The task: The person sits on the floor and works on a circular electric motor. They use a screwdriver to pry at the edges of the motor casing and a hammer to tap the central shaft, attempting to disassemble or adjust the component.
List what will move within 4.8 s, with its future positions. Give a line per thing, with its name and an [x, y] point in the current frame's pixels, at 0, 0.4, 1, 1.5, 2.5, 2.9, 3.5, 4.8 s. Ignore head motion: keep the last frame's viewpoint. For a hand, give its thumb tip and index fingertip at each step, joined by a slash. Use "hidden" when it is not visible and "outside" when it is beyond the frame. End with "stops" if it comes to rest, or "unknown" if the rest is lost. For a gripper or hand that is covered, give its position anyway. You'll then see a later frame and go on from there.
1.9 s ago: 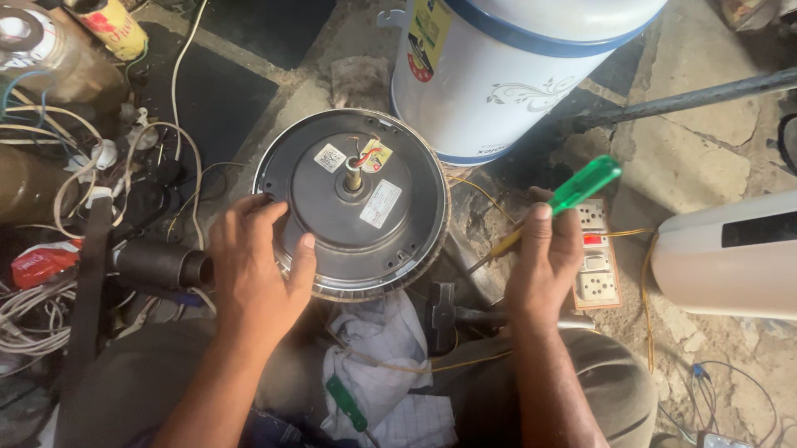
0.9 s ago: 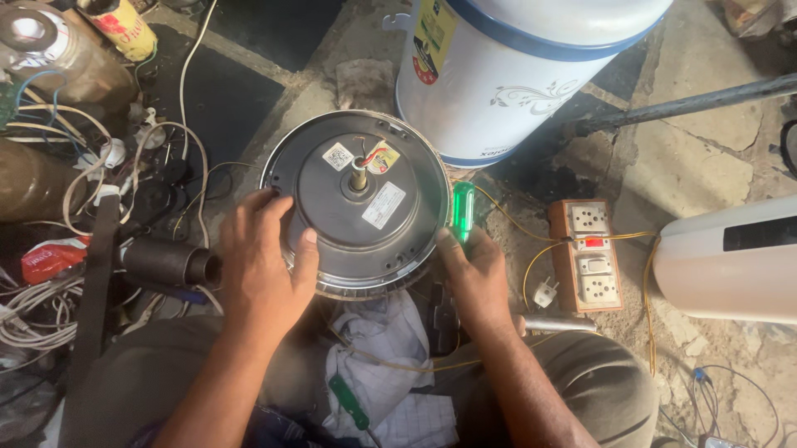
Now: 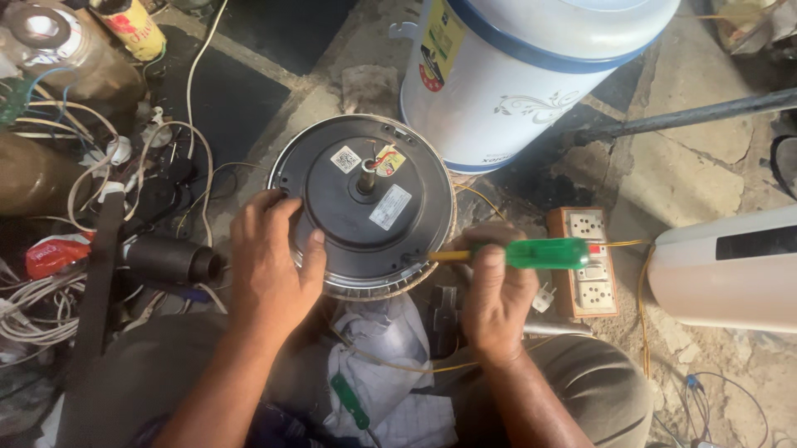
green-handled screwdriver with yellow shaft: [513, 254] [463, 259] [469, 272] [460, 268] [566, 238] [566, 237] [557, 219] [558, 239]
left hand: [317, 237]/[296, 199] [317, 239]/[296, 199] [316, 239]/[295, 199] [311, 237]/[293, 198] [316, 234]/[299, 196] [317, 231]/[299, 196] [109, 199]/[96, 178] [251, 219]/[250, 218]
right hand: [492, 248]/[472, 236] [436, 255]/[434, 245] [433, 268]/[433, 252] [426, 265]/[425, 253] [566, 230]/[540, 219] [561, 228]/[536, 219] [537, 214]/[547, 202] [536, 235]/[549, 235]

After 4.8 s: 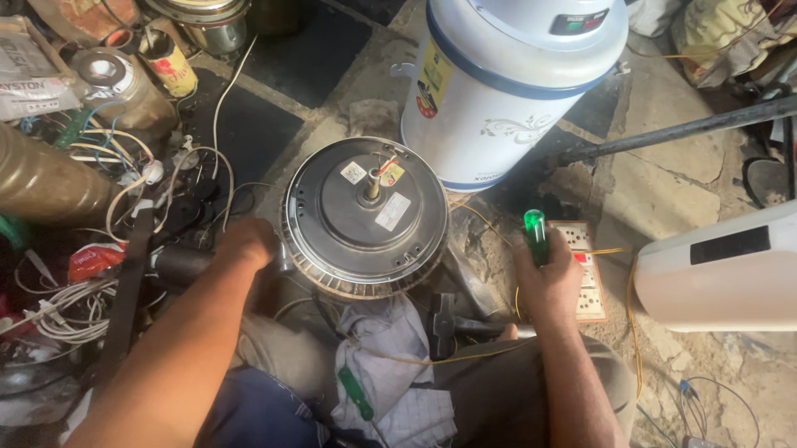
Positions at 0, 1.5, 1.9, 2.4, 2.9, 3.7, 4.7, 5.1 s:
green-handled screwdriver with yellow shaft: [538, 244] [419, 347] [468, 305] [459, 286] [406, 270] [463, 227] [405, 232] [407, 254]
left hand: [265, 238]/[264, 239] [389, 338]/[390, 319] [346, 238]/[311, 188] [342, 233]/[308, 185] [342, 233]/[304, 185] [341, 233]/[304, 187] [344, 239]/[306, 189] [357, 247]/[306, 190]
right hand: [518, 241]/[531, 242] [411, 354]/[405, 334] [446, 302]/[446, 290] [434, 284]/[439, 274] [405, 266]/[399, 249] [469, 224]/[530, 170] [401, 238]/[404, 187] [419, 261]/[422, 214]

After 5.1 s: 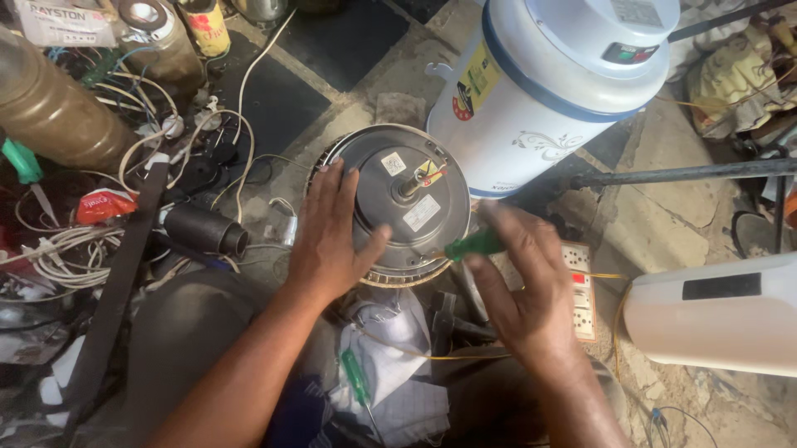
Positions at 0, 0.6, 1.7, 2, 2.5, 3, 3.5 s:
green-handled screwdriver with yellow shaft: [461, 248] [468, 256] [513, 247] [545, 249] [564, 267] stops
left hand: [390, 234]/[350, 169] [403, 263]/[361, 171] [415, 265]/[418, 239] [423, 267]/[422, 258] [427, 261]/[423, 256] [429, 261]/[425, 252] [334, 235]/[339, 235]
right hand: [469, 256]/[486, 210] [478, 265]/[500, 228] [536, 252]/[583, 214] [581, 254]/[626, 224] [596, 270]/[631, 254] [600, 272]/[632, 255] [595, 273]/[625, 255]

